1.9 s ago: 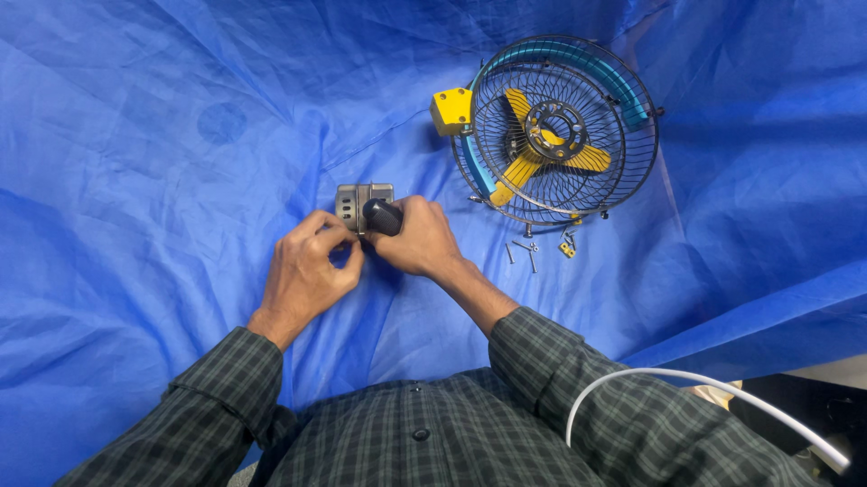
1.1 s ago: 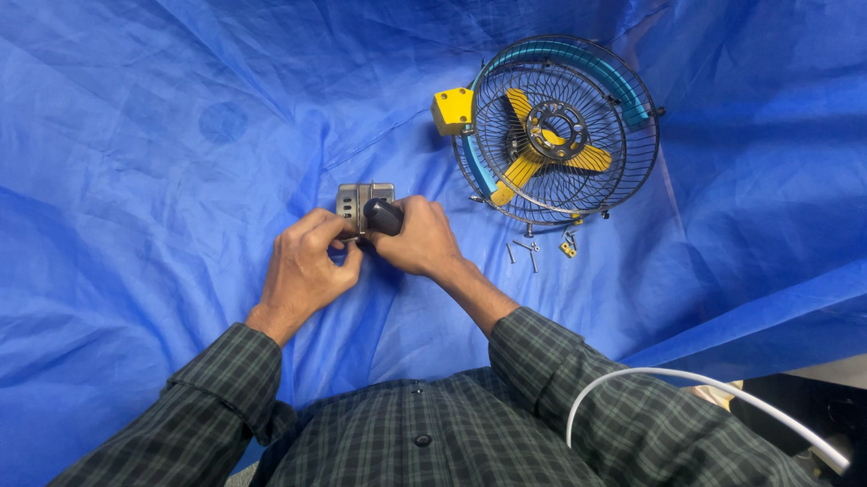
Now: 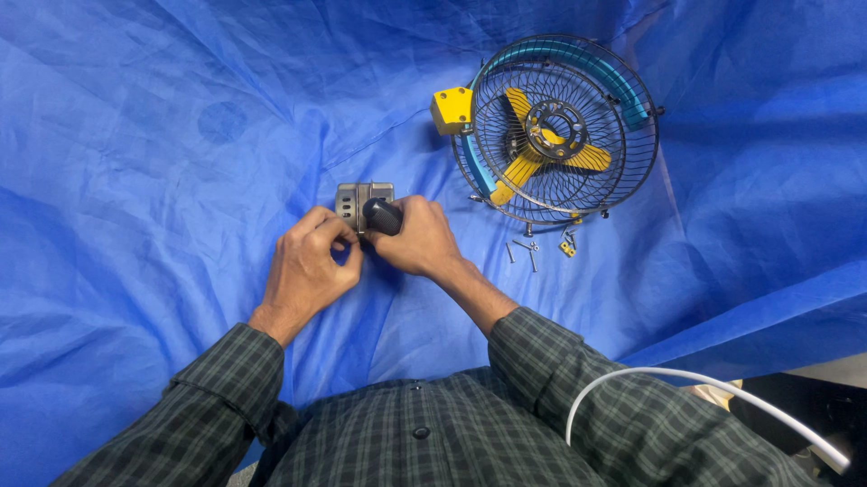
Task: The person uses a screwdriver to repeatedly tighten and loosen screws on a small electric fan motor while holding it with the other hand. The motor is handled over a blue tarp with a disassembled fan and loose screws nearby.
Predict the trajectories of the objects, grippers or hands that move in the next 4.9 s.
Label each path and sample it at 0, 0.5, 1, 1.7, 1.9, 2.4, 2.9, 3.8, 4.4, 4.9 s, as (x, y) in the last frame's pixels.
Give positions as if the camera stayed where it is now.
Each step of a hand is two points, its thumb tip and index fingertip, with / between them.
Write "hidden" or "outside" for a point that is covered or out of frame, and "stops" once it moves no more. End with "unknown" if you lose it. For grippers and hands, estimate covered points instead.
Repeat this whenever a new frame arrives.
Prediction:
black-handled screwdriver: (383, 218) (383, 218) (442, 217) (466, 221) (466, 222) (461, 228) (463, 224) stops
left hand: (354, 242)/(348, 239) (356, 243)/(350, 218) (353, 245)/(350, 227) (358, 238)/(358, 231) (357, 239)/(357, 232) (357, 235)/(359, 228) (355, 241)/(354, 223) (358, 240)/(355, 227) (358, 246)/(351, 198) (353, 239)/(352, 199)
right hand: (373, 234)/(388, 228) (371, 233)/(386, 229) (420, 187)/(416, 175) (516, 193)/(502, 202) (514, 196)/(499, 204) (506, 207)/(484, 218) (495, 209)/(494, 214) (477, 199)/(479, 203) (472, 204)/(473, 205) (477, 211)/(479, 206)

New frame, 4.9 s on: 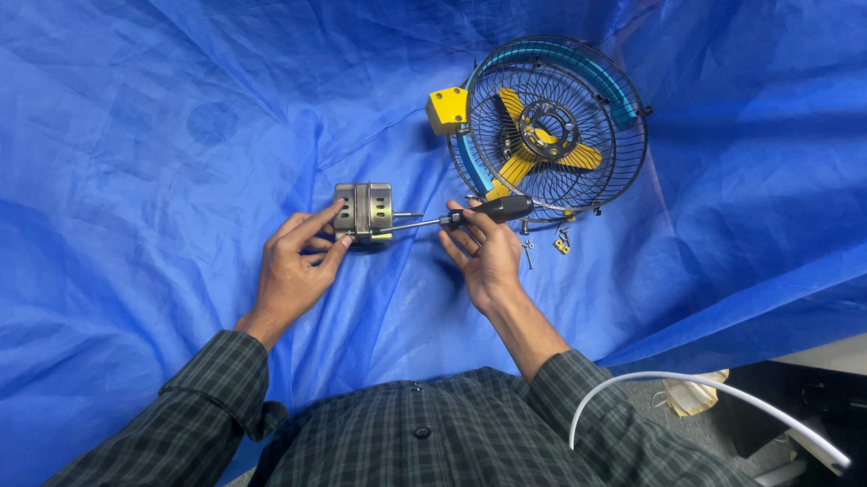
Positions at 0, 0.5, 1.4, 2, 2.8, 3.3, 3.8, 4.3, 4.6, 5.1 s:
right hand: (470, 211)/(471, 205) (465, 207)/(467, 215) (466, 207)/(468, 216) (467, 208)/(468, 217) (467, 208)/(468, 217) (466, 212)/(466, 222) (465, 216)/(466, 228) stops

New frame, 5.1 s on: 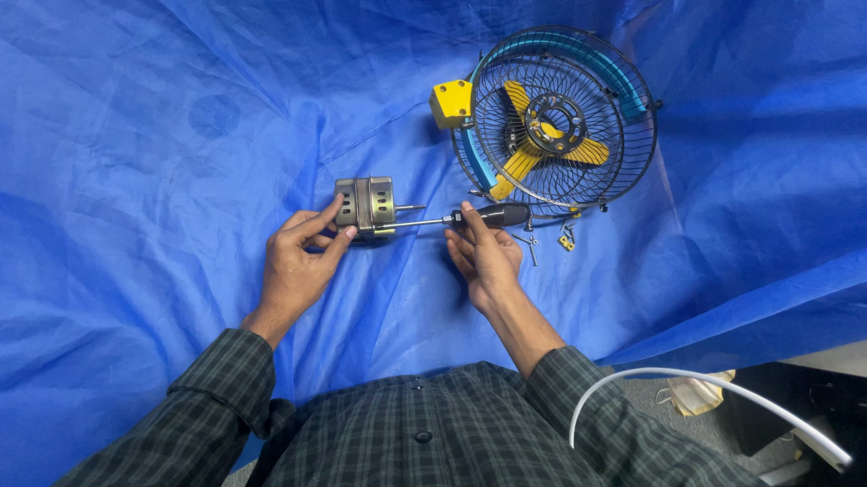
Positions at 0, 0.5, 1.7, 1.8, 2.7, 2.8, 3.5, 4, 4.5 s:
black-handled screwdriver: (457, 219) (456, 215) (455, 214) (456, 216) (458, 213) (457, 213) (455, 215) (454, 216) (499, 221)
left hand: (353, 234)/(344, 200) (353, 234)/(346, 200) (347, 239)/(352, 226) (349, 239)/(354, 229) (351, 239)/(356, 228) (352, 237)/(355, 229) (352, 239)/(354, 229) (353, 239)/(356, 231) (365, 263)/(339, 200)
right hand: (466, 208)/(472, 226) (469, 208)/(462, 212) (456, 207)/(448, 202) (458, 207)/(450, 203) (462, 205)/(446, 201) (460, 204)/(444, 205) (453, 200)/(453, 218) (450, 198)/(457, 220) (507, 205)/(489, 217)

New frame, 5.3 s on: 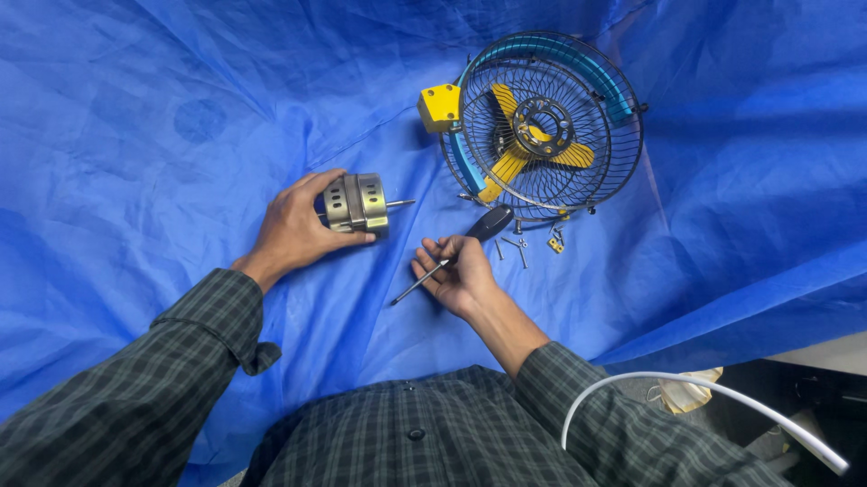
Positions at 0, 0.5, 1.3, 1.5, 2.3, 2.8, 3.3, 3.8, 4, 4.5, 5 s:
metal fan motor: (355, 206) (361, 203) (364, 223) (361, 224) (355, 199) (362, 211) (358, 217) (356, 217) (358, 216) (356, 202) (358, 194)
black-handled screwdriver: (454, 253) (454, 254) (454, 258) (450, 262) (452, 261) (453, 259) (452, 261) (432, 252) (428, 245) stops
left hand: (368, 242)/(341, 174) (361, 188)/(351, 200) (361, 208)/(338, 209) (358, 230)/(341, 210) (349, 213)/(336, 195) (347, 201)/(340, 210) (342, 214)/(328, 204) (316, 206)/(295, 197) (346, 247)/(311, 177) (354, 221)/(335, 177) (332, 171)/(341, 192)
right hand: (442, 253)/(441, 243) (441, 256)/(440, 242) (441, 261)/(439, 247) (437, 262)/(436, 251) (441, 260)/(440, 251) (440, 260)/(440, 249) (440, 259)/(439, 250) (419, 242)/(415, 248) (406, 243)/(412, 251) (418, 249)/(423, 244) (417, 252)/(425, 242)

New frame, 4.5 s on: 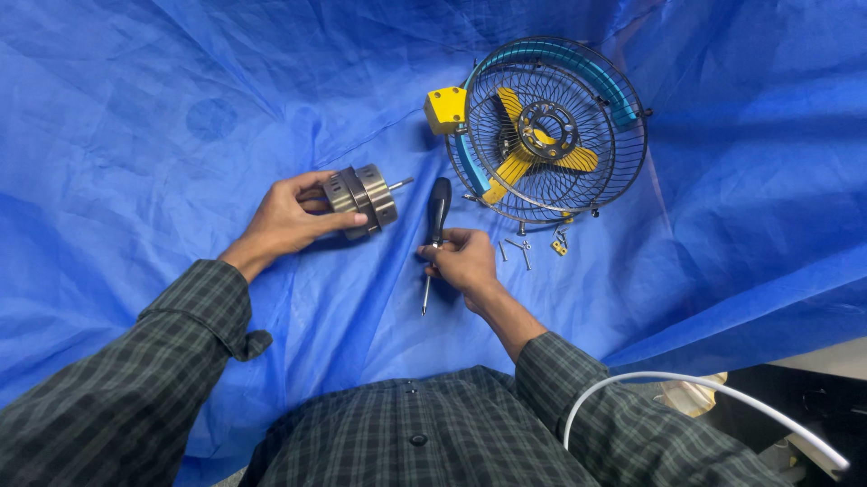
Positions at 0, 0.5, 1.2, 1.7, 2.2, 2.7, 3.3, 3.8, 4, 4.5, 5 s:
long silver screw: (503, 252) (503, 252) (503, 252) (503, 252) (506, 250) (508, 248) (437, 227) (380, 225) stops
left hand: (358, 221)/(340, 177) (336, 170)/(345, 192) (363, 249)/(359, 183) (357, 249)/(336, 163) (358, 259)/(318, 174) (358, 258)/(317, 179) (355, 237)/(326, 186) (356, 239)/(352, 223) stops
right hand: (421, 250)/(426, 244) (421, 253)/(429, 242) (423, 262)/(438, 244) (421, 260)/(444, 251) (491, 249)/(499, 243) (509, 255)/(516, 252) (442, 235)/(444, 228) (393, 234)/(392, 225) (392, 232)/(392, 222) (389, 225)/(395, 212) (390, 225)/(404, 216)

